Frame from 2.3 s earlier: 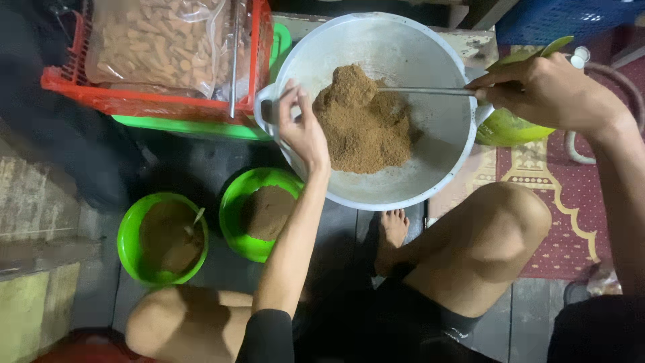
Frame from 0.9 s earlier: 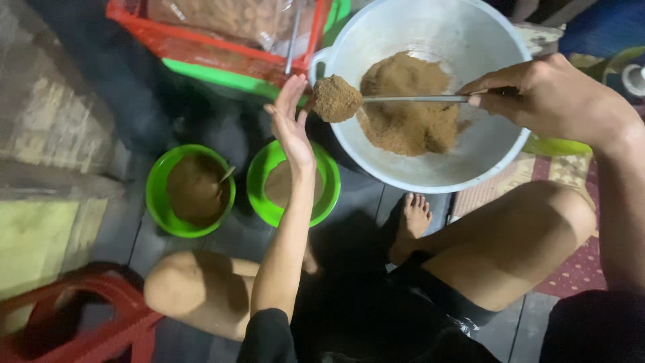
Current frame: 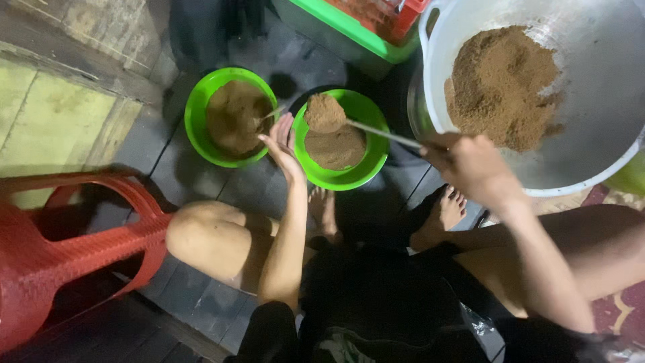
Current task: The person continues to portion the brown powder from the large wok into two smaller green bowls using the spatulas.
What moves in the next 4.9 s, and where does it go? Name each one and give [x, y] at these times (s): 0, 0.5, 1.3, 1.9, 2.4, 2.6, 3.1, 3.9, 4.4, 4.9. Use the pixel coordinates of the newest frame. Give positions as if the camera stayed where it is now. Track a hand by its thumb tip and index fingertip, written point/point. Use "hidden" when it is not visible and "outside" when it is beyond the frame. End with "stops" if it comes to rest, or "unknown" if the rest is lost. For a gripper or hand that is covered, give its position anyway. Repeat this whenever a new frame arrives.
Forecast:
small metal spatula: [373, 131] [365, 152] [364, 148] [352, 159] [361, 148] [364, 149] [369, 150] [371, 141] [378, 132] [376, 139]
left hand: [258, 139]/[282, 114] [268, 145]/[279, 128] [267, 153]/[276, 133] [300, 141]/[302, 132] [303, 135]/[305, 129] [349, 65]/[348, 60] outside outside outside [395, 2]/[375, 14]
right hand: [424, 154]/[423, 147] [393, 181]/[387, 171] [388, 184]/[382, 169] [388, 192]/[379, 178] [392, 186]/[384, 169] [392, 187]/[386, 172] [398, 186]/[389, 169] [389, 182]/[383, 171] [392, 176]/[390, 164] [393, 186]/[390, 166]

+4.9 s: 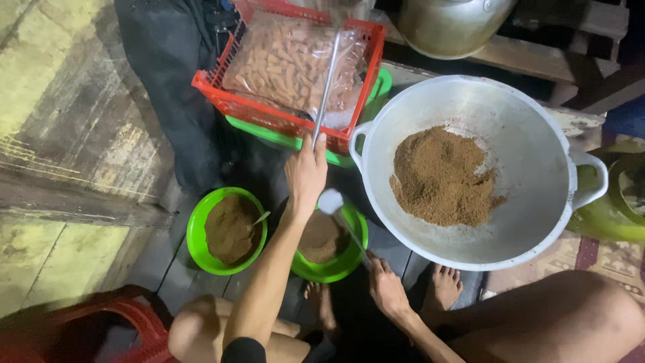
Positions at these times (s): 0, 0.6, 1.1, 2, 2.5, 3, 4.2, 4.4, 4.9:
small metal spatula: [349, 231] [343, 241] [426, 236] [549, 211] [540, 224] [500, 212] [487, 199] [484, 197] [483, 196]
perforated metal spatula: [330, 73] [325, 94] [307, 132] [376, 145] [381, 148] [387, 165] [382, 170] stops
left hand: [324, 139]/[315, 145] [319, 154]/[317, 158] [284, 196]/[291, 206] [338, 152]/[340, 156] [363, 147]/[357, 149] [364, 172]/[346, 172] [347, 183]/[324, 191] stops
right hand: [373, 273]/[367, 254] [366, 279]/[367, 275] [487, 309]/[480, 275] [625, 229]/[597, 222] [616, 238]/[602, 251] [554, 238]/[529, 220] [538, 223]/[517, 210] stops

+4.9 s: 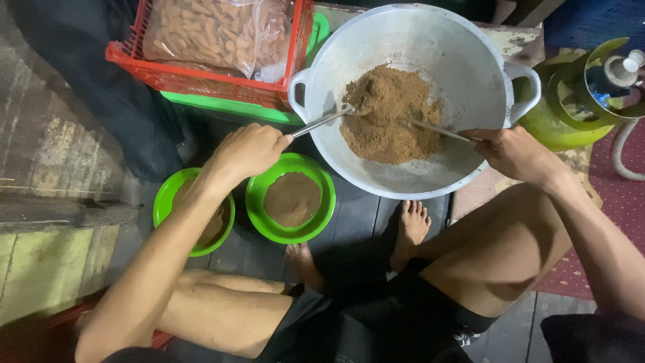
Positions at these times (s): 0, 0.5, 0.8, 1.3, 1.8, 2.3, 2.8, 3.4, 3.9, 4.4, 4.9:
small metal spatula: [428, 126] [426, 126] [425, 126] [424, 124] [390, 126] [323, 178] [306, 210] [312, 203] [321, 194] [312, 206] [323, 194]
perforated metal spatula: [322, 121] [320, 117] [320, 119] [318, 119] [282, 138] [226, 205] [230, 242] [246, 231] [242, 233] [252, 232] [258, 227]
left hand: [289, 135]/[273, 151] [285, 136]/[271, 150] [283, 137]/[269, 152] [281, 140]/[266, 153] [236, 169]/[223, 182] [181, 257]/[173, 273] [204, 285]/[203, 287] [237, 261]/[232, 264] [237, 263]/[230, 261] [247, 266]/[243, 267] [257, 251]/[255, 255]
right hand: [478, 143]/[458, 133] [475, 144]/[456, 134] [472, 143]/[455, 135] [468, 142]/[455, 132] [446, 144]/[432, 129] [372, 188]/[358, 174] [338, 222]/[337, 215] [334, 218]/[345, 218] [355, 220]/[349, 214] [351, 228]/[336, 217] [353, 219]/[350, 211]

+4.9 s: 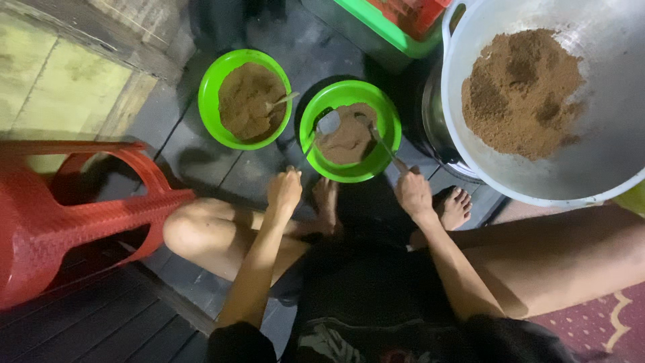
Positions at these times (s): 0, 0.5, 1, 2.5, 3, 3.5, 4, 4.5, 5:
small metal spatula: [383, 144] [374, 158] [382, 148] [387, 157] [528, 133] [642, 128] [627, 158] outside outside
perforated metal spatula: [308, 147] [310, 161] [307, 144] [301, 130] [326, 86] [427, 86] [461, 84] [474, 89] [475, 98]
left hand: [299, 171]/[292, 173] [294, 180]/[289, 188] [291, 172]/[285, 178] [280, 185]/[280, 187] [288, 165]/[285, 160] [354, 126]/[343, 129] [422, 84]/[398, 78] [457, 56]/[452, 66] [486, 67]/[473, 72]
right hand: [402, 182]/[401, 173] [400, 195]/[405, 187] [412, 192]/[400, 168] [415, 204]/[416, 190] [551, 205]/[545, 190] outside outside outside outside

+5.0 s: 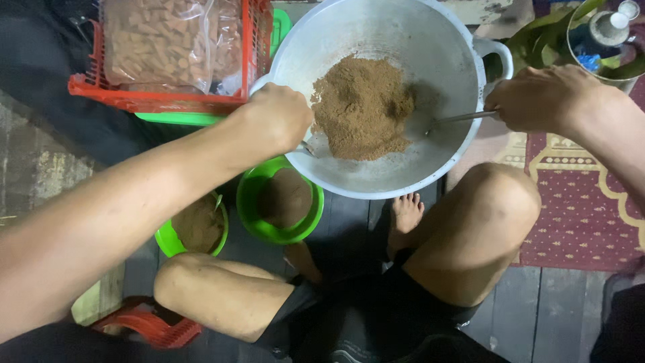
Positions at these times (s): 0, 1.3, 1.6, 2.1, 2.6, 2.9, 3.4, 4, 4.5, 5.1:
small metal spatula: [459, 118] [423, 120] [419, 122] [421, 121] [421, 121] [417, 123] [423, 120] [422, 114] [408, 117] [363, 129]
perforated metal spatula: [304, 145] [309, 143] [309, 136] [306, 129] [309, 131] [309, 123] [303, 112] [298, 118] [288, 131] [251, 161]
left hand: [290, 125]/[292, 128] [279, 163]/[264, 166] [278, 158]/[263, 164] [276, 155]/[262, 157] [277, 157]/[263, 161] [277, 152]/[263, 155] [264, 146]/[249, 149] [261, 152]/[245, 156] [252, 168]/[237, 171] [211, 208]/[194, 217]
right hand: [515, 100]/[501, 115] [472, 131]/[457, 120] [462, 130]/[449, 124] [464, 131]/[447, 122] [468, 132]/[449, 124] [466, 136]/[450, 127] [474, 135]/[458, 124] [475, 133]/[462, 119] [461, 131]/[448, 120] [422, 142]/[410, 123]

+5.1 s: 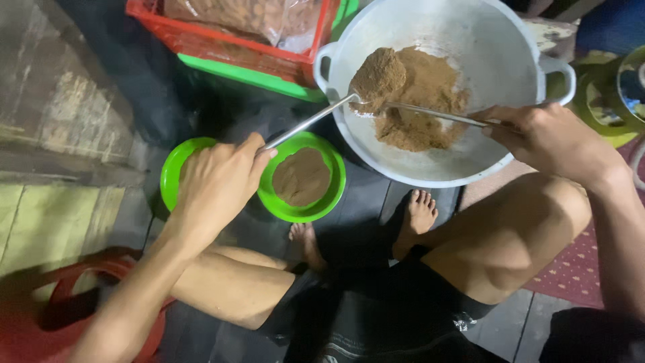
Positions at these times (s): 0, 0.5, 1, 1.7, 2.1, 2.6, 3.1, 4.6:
small metal spatula: [428, 112] [344, 142] [322, 171] [324, 185] [327, 183] [321, 182] [326, 179] [322, 171]
perforated metal spatula: [321, 115] [235, 176] [239, 204] [259, 209] [264, 203] [261, 198] [261, 205] [270, 213]
left hand: [269, 153]/[249, 159] [198, 231]/[185, 233] [215, 250]/[204, 258] [245, 239]/[245, 243] [257, 239]/[253, 242] [254, 239]/[253, 241] [254, 243]/[253, 248] [259, 239]/[255, 241]
right hand: [490, 133]/[477, 115] [403, 152]/[393, 149] [365, 186]/[363, 179] [349, 204]/[357, 208] [356, 212]/[345, 193] [357, 207]/[348, 196] [364, 201]/[359, 194] [361, 185]/[365, 190]

